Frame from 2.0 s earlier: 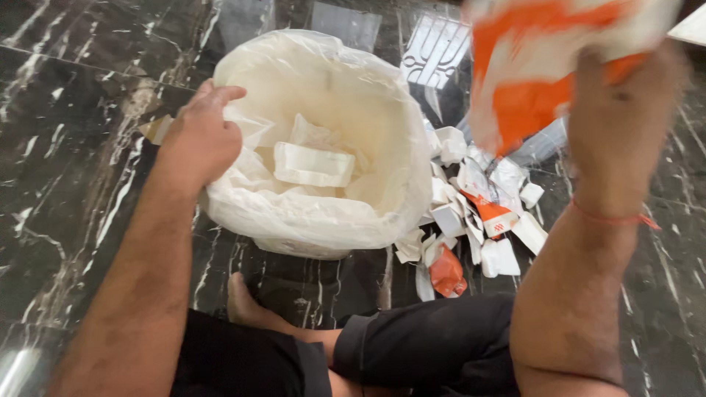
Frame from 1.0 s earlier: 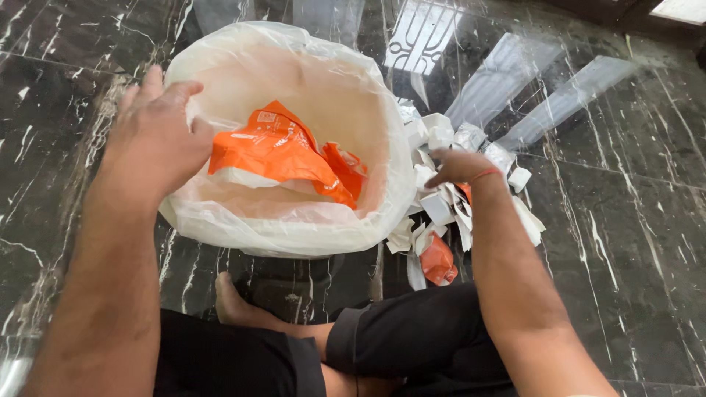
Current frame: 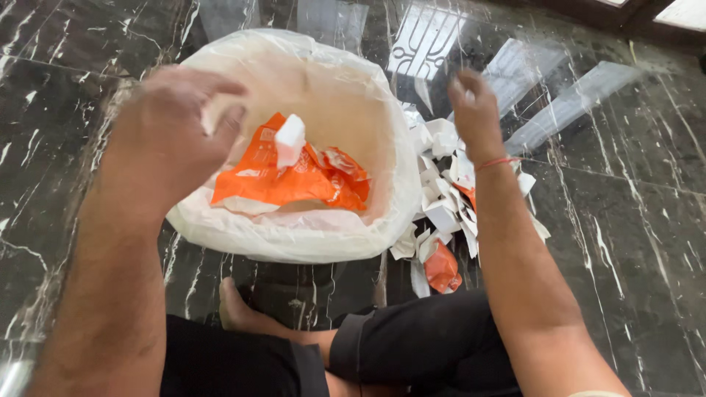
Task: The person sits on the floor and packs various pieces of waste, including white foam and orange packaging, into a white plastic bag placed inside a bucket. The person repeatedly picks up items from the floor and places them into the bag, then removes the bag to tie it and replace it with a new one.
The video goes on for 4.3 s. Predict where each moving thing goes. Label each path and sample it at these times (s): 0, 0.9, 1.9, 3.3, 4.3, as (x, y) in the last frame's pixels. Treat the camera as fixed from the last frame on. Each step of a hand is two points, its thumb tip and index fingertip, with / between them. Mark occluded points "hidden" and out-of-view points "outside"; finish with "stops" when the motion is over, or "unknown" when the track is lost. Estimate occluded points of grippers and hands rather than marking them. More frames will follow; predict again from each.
bucket lined with white plastic bag: (293, 148) (303, 154) (297, 151) (299, 161) (299, 154)
orange and white plastic mailer: (287, 176) (287, 176) (287, 176) (287, 176) (283, 192)
L-shaped white foam block: hidden (470, 43) (308, 112) (308, 112) (293, 178)
white molded packing piece: (441, 137) (441, 137) (437, 131) (342, 184) (342, 184)
left hand: (240, 117)/(239, 98) (246, 125)/(235, 103) (240, 126)/(234, 99) (244, 136)/(242, 103) (227, 118)/(214, 82)
right hand: (450, 87)/(456, 75) (474, 54)/(485, 46) (431, 152)/(430, 143) (427, 146)/(442, 115) (306, 191)/(275, 178)

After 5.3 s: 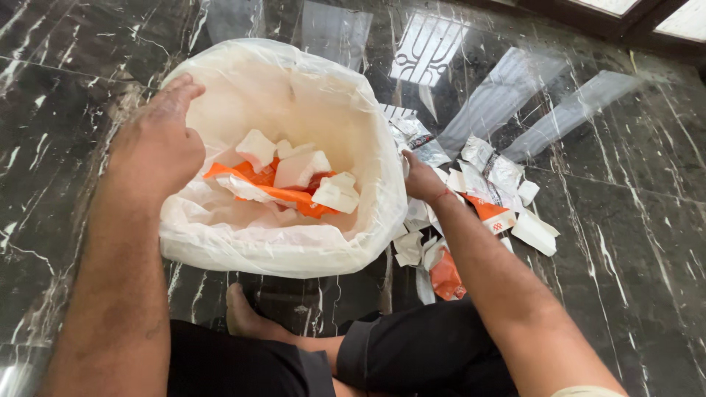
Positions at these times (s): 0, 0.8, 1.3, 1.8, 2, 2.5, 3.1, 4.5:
white printed carton with red panel: hidden (409, 193) (424, 170) (432, 164) (431, 137) (434, 147) (432, 141) (482, 67)
left hand: (181, 127)/(198, 86) (181, 132)/(201, 97) (184, 131)/(199, 97) (187, 131)/(200, 97) (188, 128)/(200, 97) (198, 124)/(198, 95) (203, 125)/(201, 96) (235, 114)/(222, 78)
right hand: (390, 179)/(406, 151) (399, 179)/(399, 169) (421, 153)/(427, 148) (428, 147)/(443, 141) (432, 139)/(449, 128) (428, 138)/(449, 134) (444, 134)/(446, 124) (534, 89)/(514, 87)

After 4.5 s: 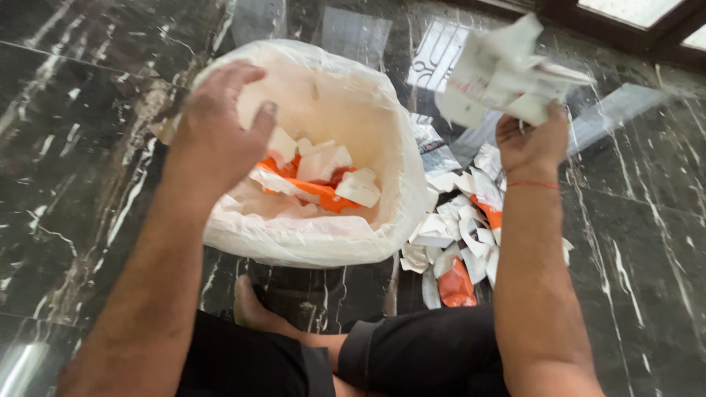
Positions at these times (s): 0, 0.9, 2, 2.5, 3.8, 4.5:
white printed carton with red panel: (505, 75) (362, 118) (323, 140) (337, 147) stops
left hand: (267, 108)/(256, 73) (305, 163)/(296, 71) (190, 91)/(220, 51) (225, 121)/(236, 81) (238, 118)/(203, 77) (232, 116)/(206, 76)
right hand: (558, 97)/(537, 95) (411, 105)/(410, 88) (395, 132)/(392, 123) (418, 182)/(425, 160) (418, 123)/(418, 119) (479, 88)/(483, 86)

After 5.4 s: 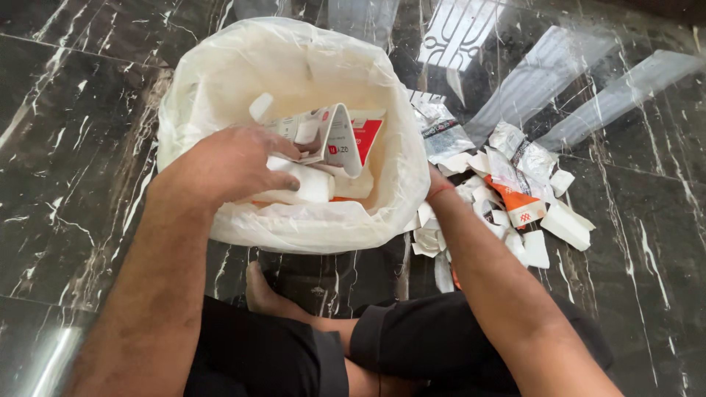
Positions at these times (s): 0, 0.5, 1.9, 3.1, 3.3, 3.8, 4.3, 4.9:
bucket lined with white plastic bag: (295, 137) (295, 137) (320, 150) (302, 141) (304, 144) (308, 140) stops
long white foam block: (296, 184) (279, 176) stops
white paper scrap: hidden hidden (347, 82) (266, 100) hidden hidden hidden hidden
small white cardboard insert: hidden hidden hidden outside (275, 120) stops
orange and white flattened carton: (518, 204) (518, 204) (518, 204) (518, 204) (520, 206) (523, 209) (525, 211) (505, 176)
left hand: (292, 190)/(294, 159) (285, 148)/(281, 127) (206, 121)/(199, 70) (190, 112)/(187, 63) (197, 119)/(191, 70) (209, 121)/(199, 68) (219, 120)/(213, 70) (222, 120)/(214, 70)
right hand: (378, 167)/(375, 155) (383, 154)/(372, 130) (367, 97)/(395, 31) (410, 19)/(412, 16) (327, 65)/(319, 35) (470, 209)/(475, 181) (525, 193)/(552, 168) (520, 191)/(520, 184)

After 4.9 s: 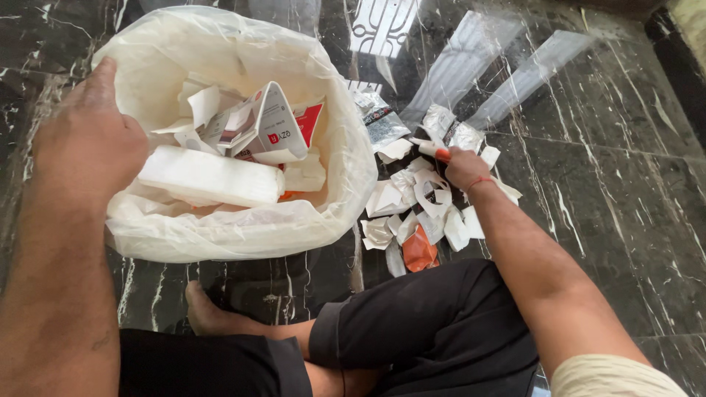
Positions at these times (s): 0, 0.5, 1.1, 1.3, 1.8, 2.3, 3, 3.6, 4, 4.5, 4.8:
bucket lined with white plastic bag: (235, 136) (244, 136) (238, 136) (241, 135) (230, 145) (220, 168) (250, 142) stops
orange and white flattened carton: (436, 152) (481, 36) (151, 140) (199, 151) stops
silver foil wrapper: (453, 130) (453, 130) (449, 132) (448, 132) (447, 133) (454, 129) (469, 59) (185, 142) (186, 128) stops
left hand: (118, 117)/(98, 57) (116, 118)/(92, 61) (112, 113)/(91, 53) (112, 113)/(91, 56) (118, 129)/(100, 68) (123, 143)/(111, 93) (128, 126)/(102, 67) (135, 123)/(108, 68) (140, 132)/(110, 72) stops
right hand: (450, 166)/(449, 159) (519, 64)/(515, 23) (249, 122)/(247, 117) (269, 115)/(243, 77) (445, 127)/(456, 108) (430, 142)/(454, 140) (463, 83)/(459, 89) (269, 109)/(263, 89) (382, 179)/(377, 156) (361, 207)/(342, 182) (371, 175)/(363, 152)

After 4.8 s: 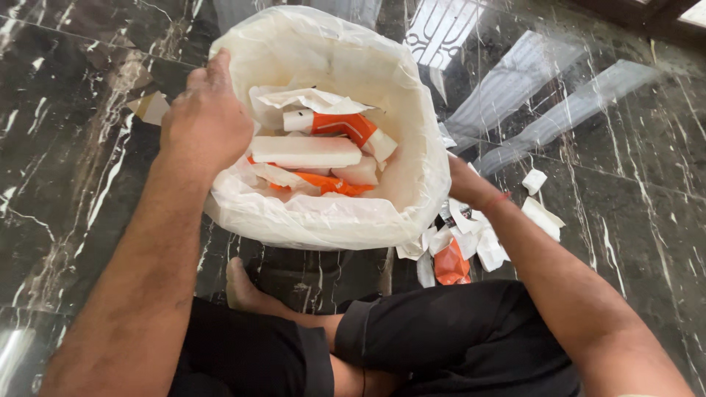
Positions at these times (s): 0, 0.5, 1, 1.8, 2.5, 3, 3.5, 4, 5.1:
folded white cardboard: hidden (441, 116) (333, 173) stops
white cardboard with round hole: (471, 214) (471, 214) (471, 214) (463, 199) (376, 166) (353, 158) (376, 165) stops
clear plastic pouch with black stripe: (436, 132) (436, 132) (436, 132) (436, 132) hidden hidden (450, 223) (455, 203) (334, 121)
left hand: (231, 106)/(215, 50) (235, 104)/(219, 48) (233, 103)/(222, 49) (235, 105)/(222, 50) (243, 91)/(226, 47) (242, 92)/(226, 47) (243, 95)/(230, 49) (243, 94)/(228, 49) (281, 123)/(227, 50)
right hand: (421, 182)/(417, 159) (439, 149)/(471, 97) (444, 186)/(472, 158) (478, 195)/(472, 182) (402, 191)/(391, 124) (414, 172)/(394, 148) (429, 193)/(430, 175) (452, 187)/(448, 181) (449, 168)/(469, 145)

